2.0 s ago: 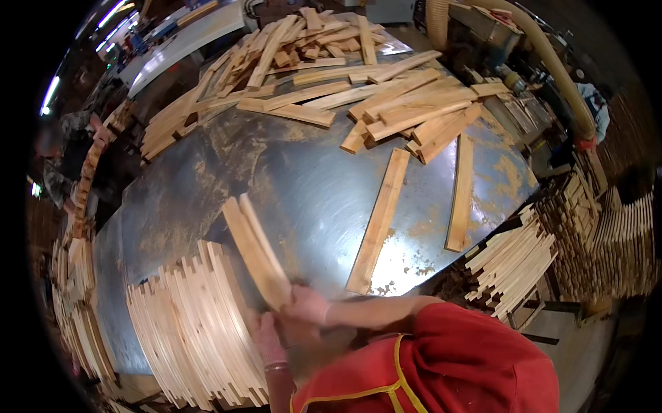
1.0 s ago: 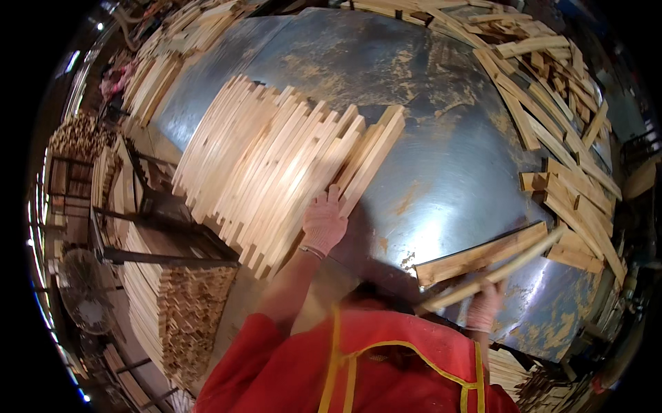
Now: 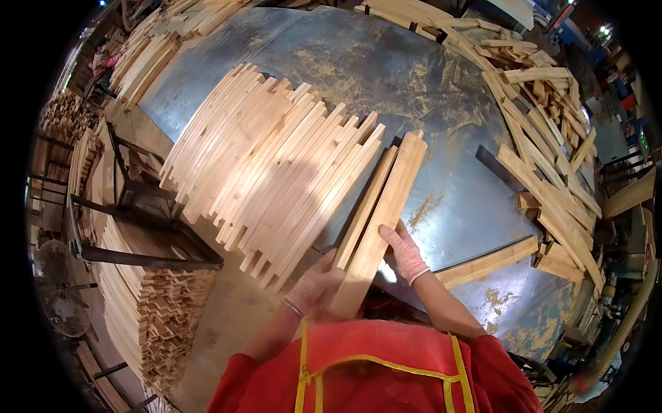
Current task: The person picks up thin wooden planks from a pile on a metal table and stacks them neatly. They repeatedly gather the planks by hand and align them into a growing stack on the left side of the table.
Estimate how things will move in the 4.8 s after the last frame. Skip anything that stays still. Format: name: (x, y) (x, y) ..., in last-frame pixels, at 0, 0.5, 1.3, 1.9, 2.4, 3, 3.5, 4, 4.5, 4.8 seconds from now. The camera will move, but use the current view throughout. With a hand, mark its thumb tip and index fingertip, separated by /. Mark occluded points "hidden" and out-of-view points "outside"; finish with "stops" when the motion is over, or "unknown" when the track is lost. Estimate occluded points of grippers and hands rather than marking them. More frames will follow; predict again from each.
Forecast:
thin wooden plank: (381, 222) (365, 198) (362, 200) (275, 155) hidden hidden hidden hidden hidden hidden
thin wooden plank: (360, 217) (350, 196) (354, 200) (269, 151) hidden hidden hidden hidden hidden hidden
thin wooden plank: (538, 191) (538, 191) (538, 191) (538, 191) (377, 97) (359, 85) (281, 134) (247, 130) hidden hidden
thin wooden plank: hidden hidden hidden hidden (526, 182) (501, 182) (396, 170) (270, 147) hidden hidden
thin wooden plank: hidden hidden hidden hidden hidden (400, 194) (400, 194) (400, 194) (373, 203) (362, 214)
thin wooden plank: hidden hidden hidden hidden hidden hidden (459, 181) (459, 181) (448, 170) (438, 172)
left hand: (345, 270)/(349, 254) (338, 260)/(317, 227) (348, 261)/(352, 239) (267, 192)/(269, 167) (241, 168)/(237, 145) (359, 138)/(334, 117) (269, 185)/(278, 175) (269, 196)/(259, 169) (334, 198)/(345, 170) (346, 208)/(365, 186)
right hand: (384, 227)/(384, 217) (342, 236)/(352, 215) (366, 205)/(370, 202) (261, 161)/(280, 162) (394, 127)/(402, 114) (473, 184)/(492, 166) (386, 156)/(406, 168) (264, 159)/(277, 160) (450, 222)/(464, 224) (440, 224)/(456, 216)

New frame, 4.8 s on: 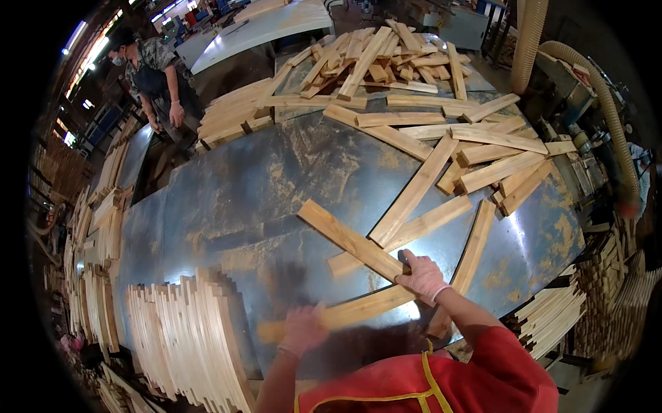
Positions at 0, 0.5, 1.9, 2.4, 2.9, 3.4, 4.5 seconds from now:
thin wooden plank: (341, 313) (269, 330) hidden hidden hidden hidden hidden
thin wooden plank: hidden hidden (448, 253) (448, 253) (396, 283) (312, 330) (247, 353)
thin wooden plank: (414, 191) (414, 191) (391, 247) (324, 294) (236, 348) (240, 348) hidden
thin wooden plank: hidden hidden (428, 152) (332, 289) (248, 343) (250, 347) hidden
pair of pale wooden planks: hidden hidden hidden hidden (448, 191) (392, 208) (342, 298)
left hand: (323, 330)/(320, 304) (284, 364)/(276, 355) (365, 307)/(349, 278) (339, 330)/(338, 317) (258, 373)/(239, 363) (337, 325)/(311, 307) (308, 346)/(286, 329)
right hand: (398, 280)/(406, 258) (384, 313)/(398, 286) (449, 188)/(457, 170) (336, 347)/(339, 319) (393, 283)/(403, 271) (377, 206)/(373, 178) (358, 311)/(363, 295)

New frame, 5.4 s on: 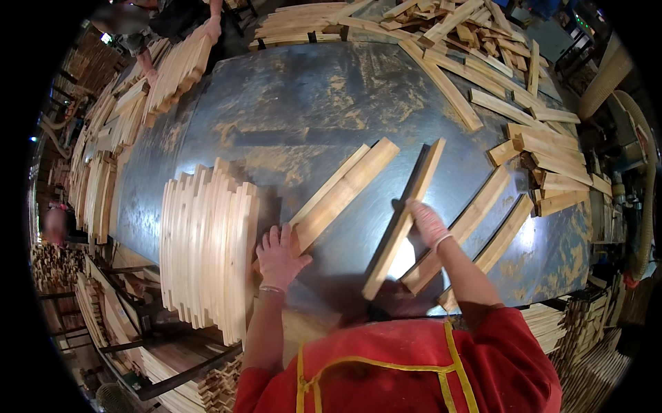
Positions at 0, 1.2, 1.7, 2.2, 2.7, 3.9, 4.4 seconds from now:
thin wooden plank: (494, 248) (495, 252) (410, 247) (320, 265) (276, 250) hidden hidden
thin wooden plank: (460, 227) (466, 226) (403, 228) (267, 268) hidden hidden hidden
pair of pale wooden planks: (333, 201) (256, 256) hidden hidden hidden hidden hidden
thin wooden plank: (405, 217) (270, 262) hidden hidden hidden hidden hidden
pair of pale wooden planks: hidden (485, 149) (485, 149) (485, 149) (485, 149) (354, 231) (361, 243)
thin wooden plank: hidden hidden hidden hidden hidden (515, 205) (492, 209)
left hand: (301, 257)/(284, 222) (419, 295)/(419, 259) (371, 310)/(387, 288) (323, 310)/(332, 291) (277, 279)/(259, 261) (357, 258)/(332, 230) (370, 280)/(348, 246)
right hand: (408, 197)/(401, 210) (481, 244)/(506, 239) (394, 241)/(413, 229) (331, 250)/(352, 231) (294, 256)/(287, 239) (344, 264)/(357, 235) (488, 190)/(507, 185)

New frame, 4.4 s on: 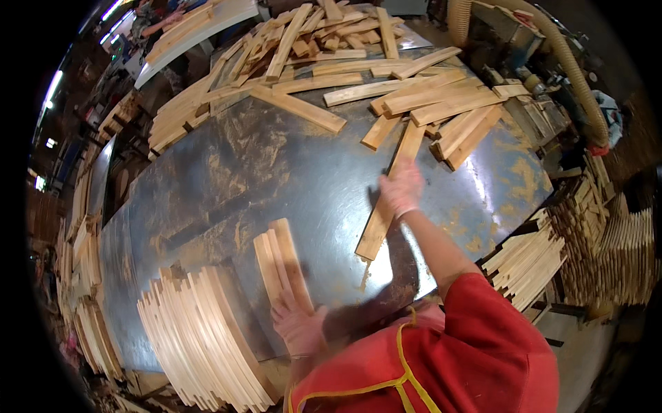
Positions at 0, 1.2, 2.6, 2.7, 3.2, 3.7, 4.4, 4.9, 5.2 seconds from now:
pair of pale wooden planks: (288, 284) (241, 316) hidden hidden hidden hidden hidden hidden hidden
bunch of wooden planks: hidden hidden (373, 161) (361, 177) (303, 255) (263, 315) stops
bunch of wooden planks: hidden (456, 106) (423, 138) (410, 149) (389, 193) (336, 185) (342, 163) (342, 147) (358, 180)
left hand: (317, 310)/(280, 291) (247, 324)/(225, 315) (395, 233)/(361, 219) (384, 258)/(357, 238) (329, 332)/(325, 318) (308, 355)/(275, 347) (332, 226)/(295, 209) (322, 177)/(309, 170) (352, 214)/(347, 211)
right hand: (381, 176)/(400, 160) (392, 211)/(393, 203) (417, 171)/(434, 147) (401, 188)/(422, 158) (387, 217)/(400, 180) (287, 333)/(276, 307) (344, 205)/(347, 205) (361, 154)/(356, 150) (381, 194)/(373, 197)

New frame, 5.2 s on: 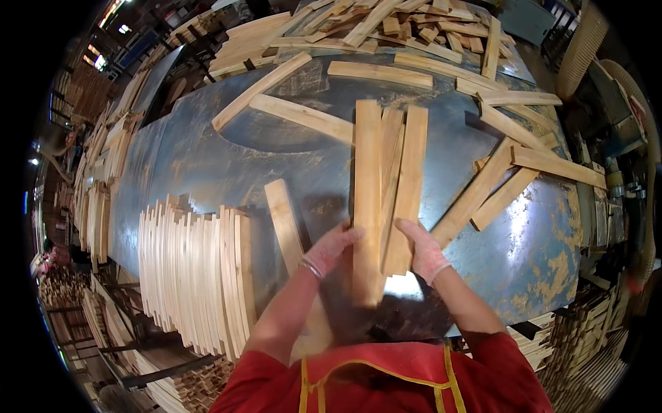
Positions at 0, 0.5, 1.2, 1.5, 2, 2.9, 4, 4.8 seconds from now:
bunch of wooden planks: (385, 196) (329, 266) (260, 277) (269, 270) (267, 264) (264, 281) hidden hidden
thin wooden plank: (293, 253) (293, 253) (300, 264) (315, 224) (326, 131) (281, 286) (175, 239) hidden
thin wooden plank: (305, 117) (305, 117) (305, 117) (305, 117) (293, 118) (270, 288) hidden hidden
thin wooden plank: (260, 89) (260, 89) (260, 89) (260, 89) (260, 89) (260, 89) (260, 89) (260, 68)
left hand: (361, 230)/(363, 220) (306, 314)/(299, 275) (293, 316)/(263, 294) (293, 317)/(269, 297) (289, 317)/(272, 298) (321, 333)/(304, 310) (190, 294)/(180, 274) (240, 97)/(238, 87)
right hand: (402, 224)/(394, 220) (352, 298)/(358, 277) (306, 307)/(301, 276) (344, 262)/(343, 230) (338, 160)/(336, 125) (315, 302)/(319, 281) (185, 244)/(190, 226) (309, 203)/(327, 185)

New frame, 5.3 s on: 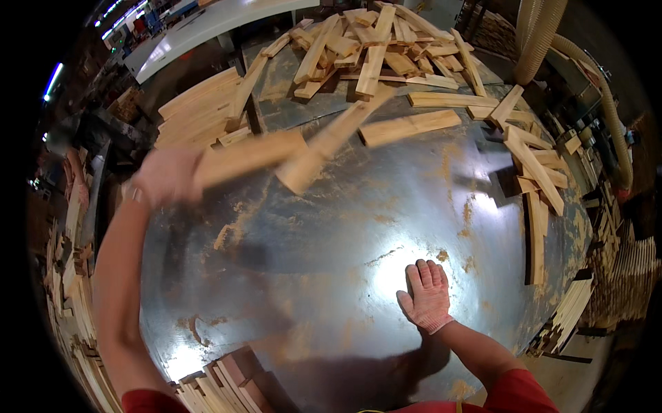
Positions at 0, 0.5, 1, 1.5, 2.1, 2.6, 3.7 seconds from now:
thin wooden plank: (238, 160) (284, 319) (366, 321) (322, 359) hidden hidden hidden
thin wooden plank: (336, 137) (375, 211) (389, 293) (334, 360) hidden hidden hidden
bunch of wooden planks: hidden (536, 173) (536, 173) (536, 173) (536, 173) (535, 173) (446, 303)
left hand: (192, 196)/(194, 168) (296, 369)/(284, 344) (384, 351)/(385, 341) (344, 391)/(326, 380) (403, 345)/(383, 325) (531, 138)/(519, 114) (433, 335)/(412, 330)
right hand: (400, 294)/(411, 268) (431, 227)/(433, 198) (424, 332)/(420, 311) (445, 364)/(437, 340) (541, 248)/(539, 255) (546, 192)/(544, 189) (459, 304)/(464, 262)

